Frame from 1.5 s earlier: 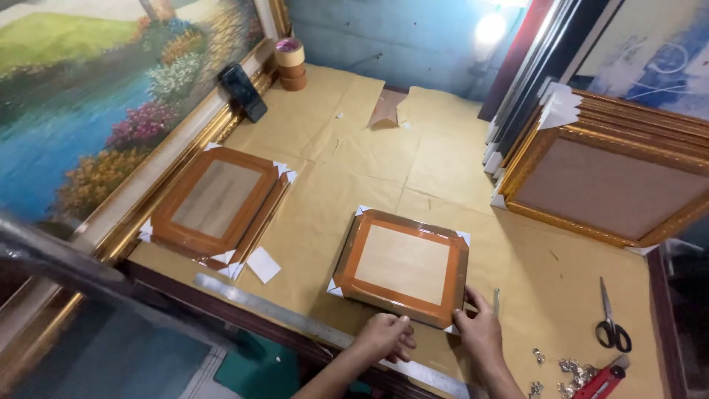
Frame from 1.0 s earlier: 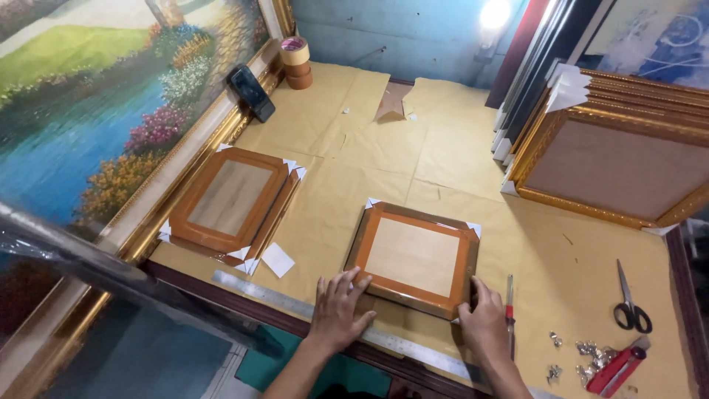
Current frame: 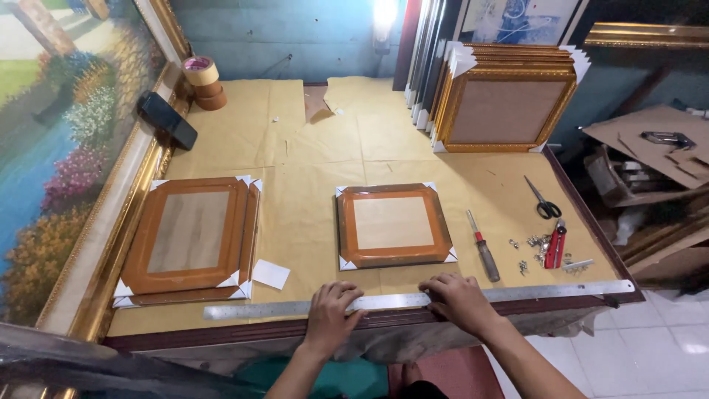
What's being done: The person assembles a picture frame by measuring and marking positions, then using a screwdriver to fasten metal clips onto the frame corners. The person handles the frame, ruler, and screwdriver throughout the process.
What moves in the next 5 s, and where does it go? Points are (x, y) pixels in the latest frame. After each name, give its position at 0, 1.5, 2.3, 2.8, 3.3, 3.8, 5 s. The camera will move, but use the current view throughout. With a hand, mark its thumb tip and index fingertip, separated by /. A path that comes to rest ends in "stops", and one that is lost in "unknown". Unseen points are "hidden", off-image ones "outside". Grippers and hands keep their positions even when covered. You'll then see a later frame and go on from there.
long steel ruler: (421, 299) (541, 234) stops
screwdriver with clear handle and red collar: (482, 245) (482, 245) (501, 210) (469, 239) (470, 240) (484, 232) (441, 237)
left hand: (365, 311)/(362, 293) (364, 248)/(340, 255) stops
right hand: (433, 306)/(423, 289) (522, 220)/(525, 227) (509, 189)/(503, 199) (468, 251)/(462, 236) (468, 250)/(464, 241) (484, 221)/(481, 208) (408, 232)/(406, 234)

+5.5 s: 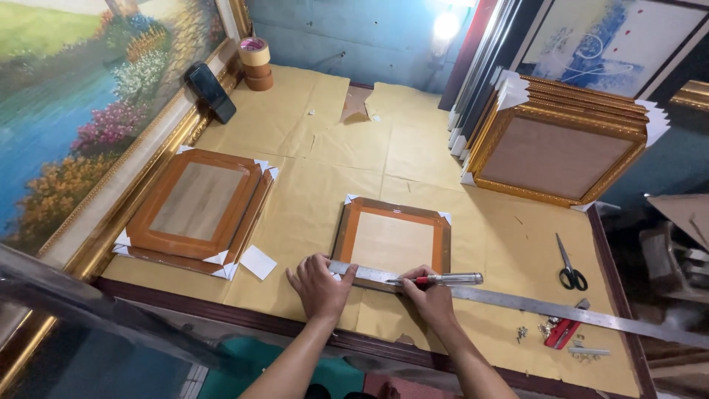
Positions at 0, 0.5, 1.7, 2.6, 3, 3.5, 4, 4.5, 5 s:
long steel ruler: (543, 307) (540, 307) (543, 307) (542, 308) (543, 310) (499, 311) (465, 338) (463, 338) (451, 338)
screwdriver with clear handle and red collar: (436, 279) (432, 281) (436, 281) (458, 279) (491, 300) (461, 278) (404, 304) (450, 324) (562, 334)
left hand: (353, 270)/(329, 267) (353, 270)/(329, 266) (354, 271)/(329, 266) (354, 270)/(328, 263) (354, 265)/(329, 264) (307, 266)/(285, 267) (263, 285)/(242, 286) (293, 294)/(270, 286) (458, 321)/(451, 311)
right hand: (402, 281)/(402, 277) (397, 284)/(399, 280) (401, 282)/(402, 280) (425, 268)/(420, 264) (492, 287)/(488, 286) (477, 289)/(477, 289) (414, 309)/(418, 315) (475, 314)/(474, 300) (559, 319)/(548, 312)

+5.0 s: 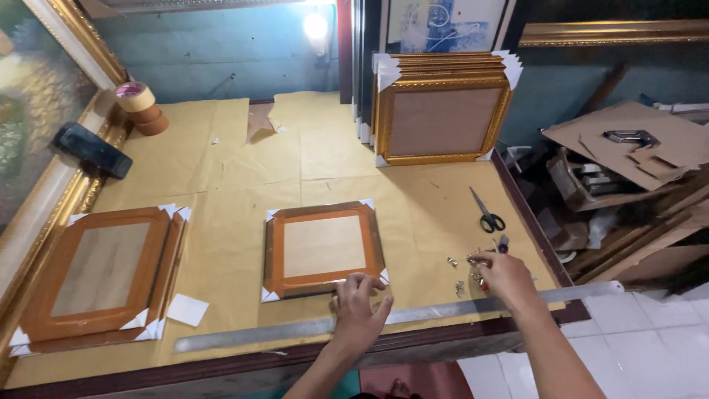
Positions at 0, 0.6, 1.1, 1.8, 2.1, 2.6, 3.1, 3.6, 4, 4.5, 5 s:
screwdriver with clear handle and red collar: (487, 277) (495, 246) (489, 254) (481, 257) (485, 271) (449, 275) (408, 284) (369, 281) (333, 274) (327, 269) (360, 251)
small metal hanger clip with screw: (473, 260) (468, 259) (469, 258) (460, 261) (448, 256) (412, 260) (367, 267) (328, 268) (290, 276) (307, 278) (328, 269)
left hand: (389, 299)/(383, 291) (476, 266)/(468, 254) (465, 255)/(462, 257) (460, 264)/(459, 260) (448, 257)/(444, 260) (413, 258)/(410, 260) (368, 265)/(364, 268) (326, 270)/(329, 269) (291, 275)/(287, 277) (307, 278)/(303, 279) (326, 272)/(329, 268)
right hand: (477, 265)/(470, 262) (478, 258)/(473, 259) (480, 275)/(471, 272) (469, 272)/(467, 270) (452, 254)/(451, 254) (413, 260)/(415, 259) (376, 267)/(371, 270) (327, 267)/(332, 265) (312, 264)/(311, 233) (330, 291)/(332, 284) (364, 257)/(370, 249)

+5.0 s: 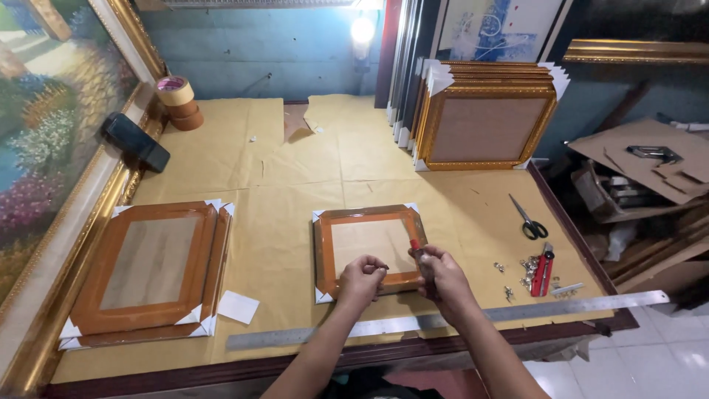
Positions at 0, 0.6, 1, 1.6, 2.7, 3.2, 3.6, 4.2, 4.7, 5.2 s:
screwdriver with clear handle and red collar: (418, 253) (434, 251) (429, 251) (409, 266) (406, 260) (395, 264) (394, 266) (393, 266) (396, 264) (398, 264)
small metal hanger clip with screw: (384, 269) (384, 262) (379, 263) (378, 275) (383, 270) (376, 282) (379, 285) stops
left hand: (383, 273)/(384, 269) (385, 266)/(383, 263) (379, 269)/(377, 265) (376, 281)/(376, 277) (378, 274)/(380, 270) (375, 282)/(375, 276) (376, 287)/(377, 277) (379, 301)/(374, 282) stops
right hand: (424, 259)/(426, 251) (449, 257)/(439, 246) (444, 257)/(433, 245) (418, 268)/(412, 265) (421, 260)/(413, 258) (409, 259)/(400, 256) (403, 261)/(395, 260) (392, 257)/(411, 249) (395, 250)/(413, 252) (399, 257)/(407, 249)

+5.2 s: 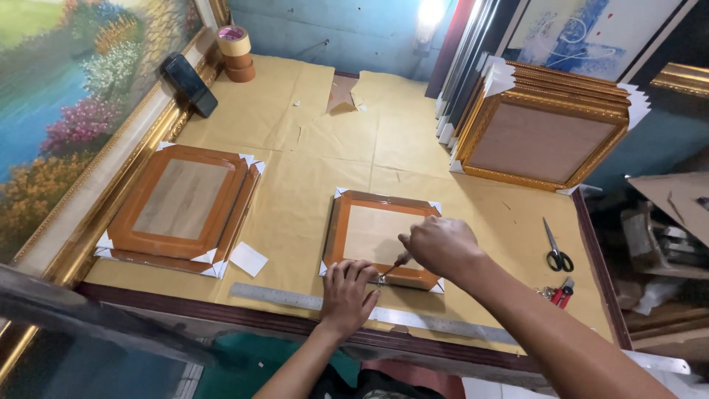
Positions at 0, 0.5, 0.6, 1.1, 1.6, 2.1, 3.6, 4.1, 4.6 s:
right hand: (402, 255)/(413, 249) (399, 260)/(413, 258) (400, 252)/(418, 248) (401, 251)/(423, 250) (403, 256)/(402, 244) (412, 255)/(411, 256) (407, 256)/(411, 260) (406, 260)/(399, 264) (397, 268)/(409, 272)

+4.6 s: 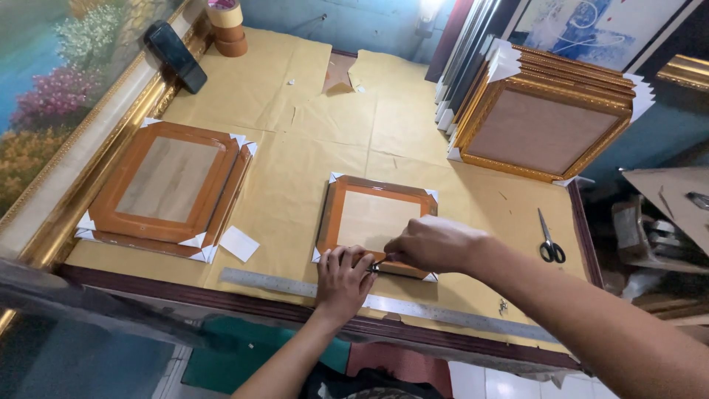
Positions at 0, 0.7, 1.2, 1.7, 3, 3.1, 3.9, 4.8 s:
right hand: (392, 258)/(404, 261) (392, 245)/(397, 254) (400, 252)/(397, 258) (416, 246)/(398, 258) (404, 256)/(401, 267) (393, 253)/(394, 259) (396, 261)/(392, 258) (406, 260)/(389, 266)

